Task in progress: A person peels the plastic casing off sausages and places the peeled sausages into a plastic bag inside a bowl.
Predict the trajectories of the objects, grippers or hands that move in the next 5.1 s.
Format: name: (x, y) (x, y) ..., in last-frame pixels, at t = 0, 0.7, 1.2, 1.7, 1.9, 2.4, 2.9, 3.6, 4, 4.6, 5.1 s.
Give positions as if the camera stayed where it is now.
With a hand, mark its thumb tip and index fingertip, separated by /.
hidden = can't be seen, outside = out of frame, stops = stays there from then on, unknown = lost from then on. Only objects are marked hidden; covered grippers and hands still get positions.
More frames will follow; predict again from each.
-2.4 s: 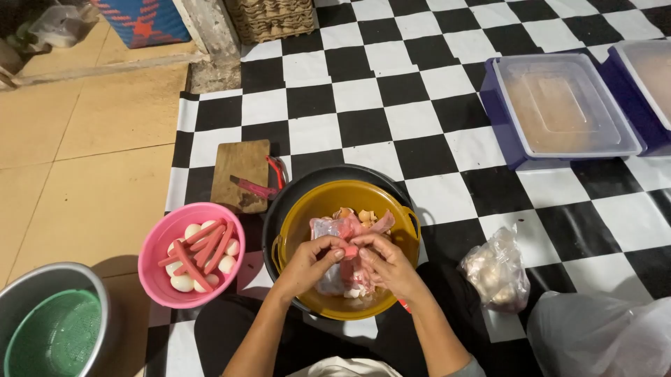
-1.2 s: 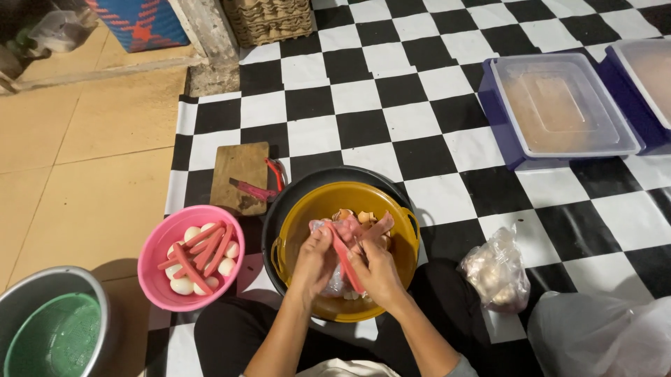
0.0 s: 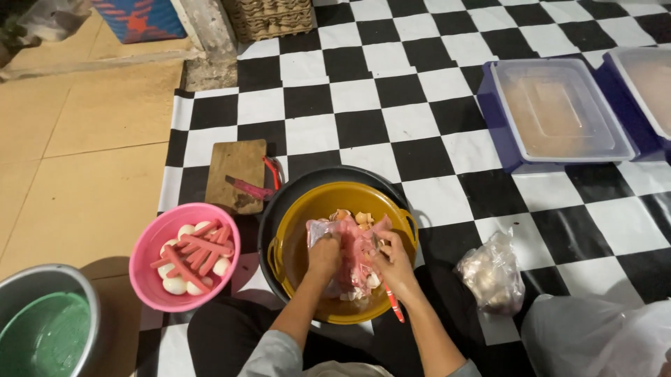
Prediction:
knife with red patterned handle: (393, 302) (425, 301) (428, 296) (389, 309) (389, 309) (384, 313) (383, 312) (384, 313) (383, 312) (391, 309) (396, 307)
pink sausage: hidden (351, 238) (331, 256) (350, 252) (350, 252) (347, 251) (347, 247) (349, 248) (347, 248) (343, 242) (348, 245)
left hand: (343, 255)/(337, 241) (353, 245)/(356, 233) (355, 251)/(356, 242) (355, 249)/(356, 233) (354, 249)/(355, 235) (354, 248)/(353, 234) (344, 234)/(344, 224) (356, 248)/(352, 235) (355, 251)/(353, 238) (341, 248)/(346, 241) (344, 249)/(350, 246)
right hand: (374, 252)/(379, 236) (365, 255)/(362, 231) (365, 251)/(367, 232) (367, 248)/(360, 233) (366, 249)/(360, 233) (368, 247)/(359, 234) (365, 249)/(359, 236) (370, 245)/(360, 229) (365, 246)/(358, 236) stops

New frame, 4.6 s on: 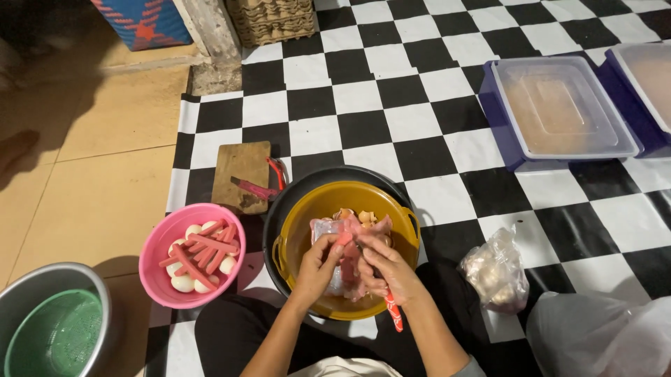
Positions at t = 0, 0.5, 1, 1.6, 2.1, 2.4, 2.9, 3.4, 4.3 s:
knife with red patterned handle: (392, 307) (397, 305) (393, 306) (382, 302) (380, 323) (379, 322) (394, 301) (401, 302) (400, 303)
pink sausage: (343, 241) (348, 244) (348, 247) (353, 253) (343, 242) (338, 249) (239, 234) (208, 239) (208, 239)
left hand: (341, 247)/(346, 240) (344, 248)/(350, 244) (342, 248)/(341, 234) (350, 266)/(357, 281) (334, 243)/(343, 238) (327, 235)/(333, 244) (206, 223)/(220, 213) (285, 237)/(287, 227) (343, 248)/(339, 241)
right hand: (368, 250)/(359, 235) (371, 251)/(361, 238) (376, 244)/(368, 235) (367, 246)/(366, 248) (344, 273)/(346, 276) (341, 271)/(344, 277) (378, 261)/(379, 262) (376, 252)/(372, 252) (373, 251)/(375, 256)

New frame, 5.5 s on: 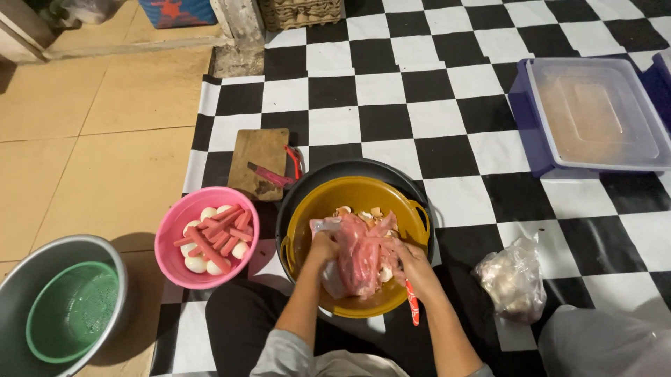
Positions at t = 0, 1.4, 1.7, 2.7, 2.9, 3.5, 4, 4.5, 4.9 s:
knife with red patterned handle: (412, 302) (448, 296) (412, 307) (404, 310) (406, 305) (412, 307) (415, 304) (402, 307) (415, 309)
pink sausage: hidden (347, 252) (365, 247) (366, 241) (371, 234) (366, 233) (369, 244) (359, 242) (332, 219)
clear plastic sausage bag: (332, 257) (364, 247) stops
left hand: (342, 243)/(343, 245) (373, 252)/(373, 240) (374, 243)/(368, 231) (368, 241)/(369, 229) (364, 245)/(369, 230) (354, 238)/(363, 228) (357, 241)/(369, 236) (367, 237)/(369, 227) (304, 206)/(305, 203)
right hand: (397, 235)/(385, 251) (388, 248)/(385, 229) (388, 244)/(380, 228) (386, 242)/(384, 233) (388, 239)/(385, 231) (394, 243)/(385, 227) (391, 248)/(382, 235) (376, 250)/(372, 245) (386, 240)/(381, 231)

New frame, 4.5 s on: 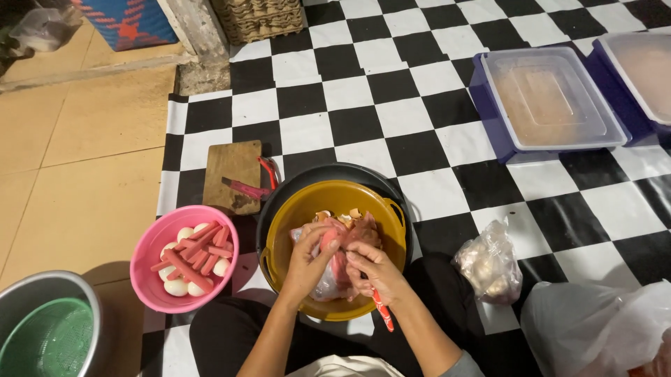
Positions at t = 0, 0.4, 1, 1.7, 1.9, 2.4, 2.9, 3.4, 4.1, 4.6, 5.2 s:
knife with red patterned handle: (382, 309) (395, 309) (402, 304) (402, 296) (401, 292) (399, 294) (399, 296) (399, 296) (397, 294) (396, 295) (391, 298)
pink sausage: (332, 249) (304, 230) (199, 242) hidden hidden hidden hidden hidden hidden hidden hidden
left hand: (339, 244)/(340, 234) (273, 220)/(274, 217) (234, 240)/(209, 225) (331, 245)/(329, 242) (339, 245)/(334, 249) (333, 247)/(332, 251) (324, 241)/(325, 240) (325, 248)/(320, 238) (311, 257)/(307, 256) (328, 245)/(331, 233) (319, 229)/(328, 221)
right hand: (351, 255)/(346, 251) (360, 243)/(355, 235) (379, 239)/(373, 231) (383, 236)/(379, 227) (387, 235)/(382, 229) (383, 236)/(377, 234) (379, 238)/(373, 238) (379, 238)/(372, 239) (378, 237)/(371, 238) (377, 239)/(369, 239) (369, 239)/(360, 234)

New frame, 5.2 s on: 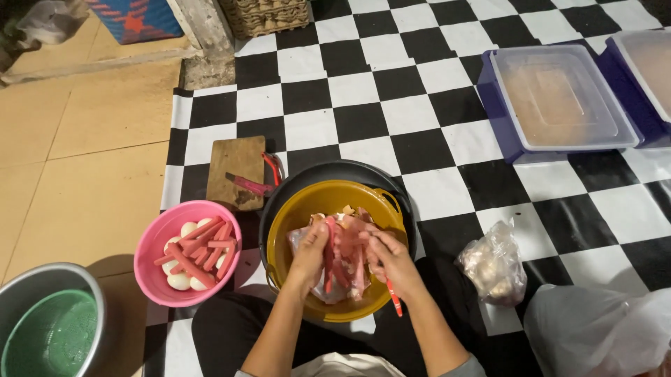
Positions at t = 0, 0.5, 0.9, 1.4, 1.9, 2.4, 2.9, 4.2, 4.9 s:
knife with red patterned handle: (394, 296) (421, 294) (427, 291) (387, 307) (383, 310) (384, 311) (385, 311) (388, 307) (398, 306)
pink sausage: (329, 252) (325, 257) (324, 258) (345, 249) (343, 246) (342, 246) (338, 238) (336, 242) (341, 270)
left hand: (323, 225)/(332, 218) (349, 250)/(344, 240) (351, 255)/(349, 242) (353, 248)/(349, 236) (351, 246)/(343, 237) (348, 251)/(346, 237) (332, 245)/(337, 230) (324, 240)/(326, 222) (337, 242)/(343, 239)
right hand: (373, 237)/(365, 231) (358, 254)/(353, 234) (365, 248)/(364, 231) (364, 246)/(357, 229) (363, 246)/(353, 232) (362, 246)/(356, 235) (359, 250)/(350, 239) (361, 252)/(351, 242) (346, 259)/(351, 260)

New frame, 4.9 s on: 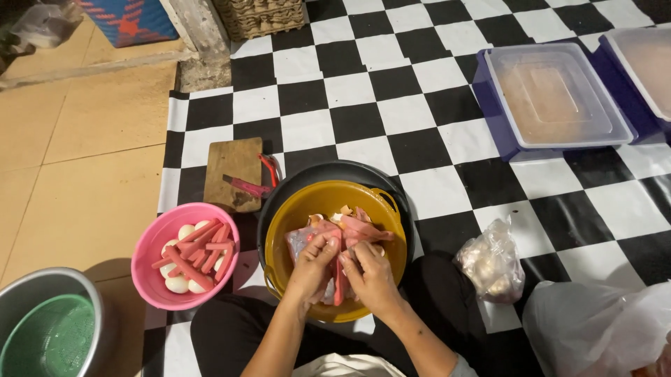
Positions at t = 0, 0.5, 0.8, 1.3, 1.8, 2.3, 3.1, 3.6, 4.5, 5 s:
knife with red patterned handle: (396, 306) (403, 305) (406, 305) (402, 306) (398, 307) (410, 303) (432, 295) (389, 311) stops
pink sausage: (339, 270) (249, 219) (171, 236) (161, 252) stops
pink sausage: hidden hidden hidden hidden hidden (329, 252) (325, 254) (346, 245) stops
left hand: (334, 243)/(340, 239) (213, 198)/(223, 200) (155, 217)/(143, 225) (313, 244)/(305, 245) (325, 248)/(308, 243) (329, 235)/(336, 229) (349, 257)/(356, 238) (352, 252)/(352, 232) (349, 251)/(346, 235) (348, 251)/(345, 235)
right hand: (343, 259)/(348, 260) (356, 272)/(363, 275) (369, 255)/(372, 258) (364, 254)/(367, 260) (371, 243)/(368, 245) (362, 250)/(357, 234) (366, 252)/(362, 231) (366, 250)/(355, 234) (363, 253)/(352, 236) (361, 253)/(351, 238)

